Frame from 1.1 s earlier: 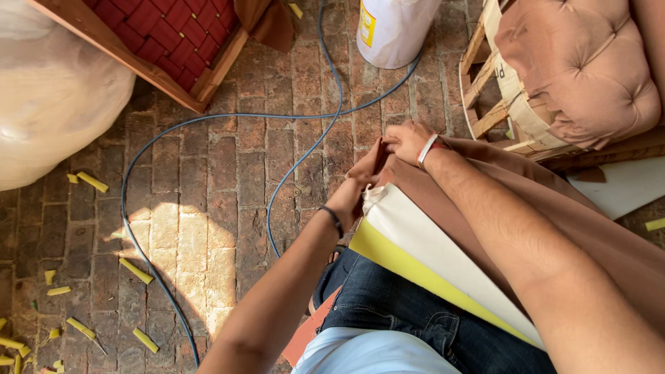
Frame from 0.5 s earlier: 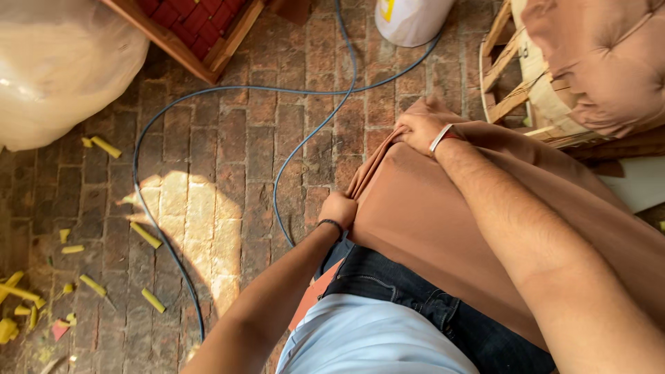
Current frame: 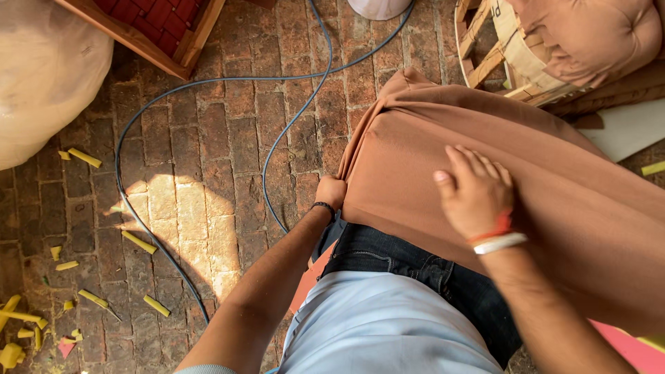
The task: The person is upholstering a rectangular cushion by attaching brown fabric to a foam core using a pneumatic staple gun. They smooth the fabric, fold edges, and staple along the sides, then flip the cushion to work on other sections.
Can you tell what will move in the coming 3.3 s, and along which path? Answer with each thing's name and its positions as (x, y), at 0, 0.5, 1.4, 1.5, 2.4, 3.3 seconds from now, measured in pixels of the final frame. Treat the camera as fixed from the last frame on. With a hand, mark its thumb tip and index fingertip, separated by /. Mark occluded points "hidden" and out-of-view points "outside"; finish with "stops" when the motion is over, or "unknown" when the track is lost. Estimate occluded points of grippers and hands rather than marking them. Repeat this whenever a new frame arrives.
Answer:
brown upholstery fabric: (514, 187) (503, 193) (523, 212) (540, 229) (516, 220) (538, 200)
left hand: (343, 182)/(346, 180) (341, 178)/(345, 177) (322, 188)/(314, 171) (336, 193)/(335, 167) (585, 223)/(572, 182) (619, 359)/outside
right hand: (436, 170)/(448, 141) (347, 178)/(353, 152) (346, 179)/(362, 132) (361, 188)/(382, 141) outside (589, 314)/outside

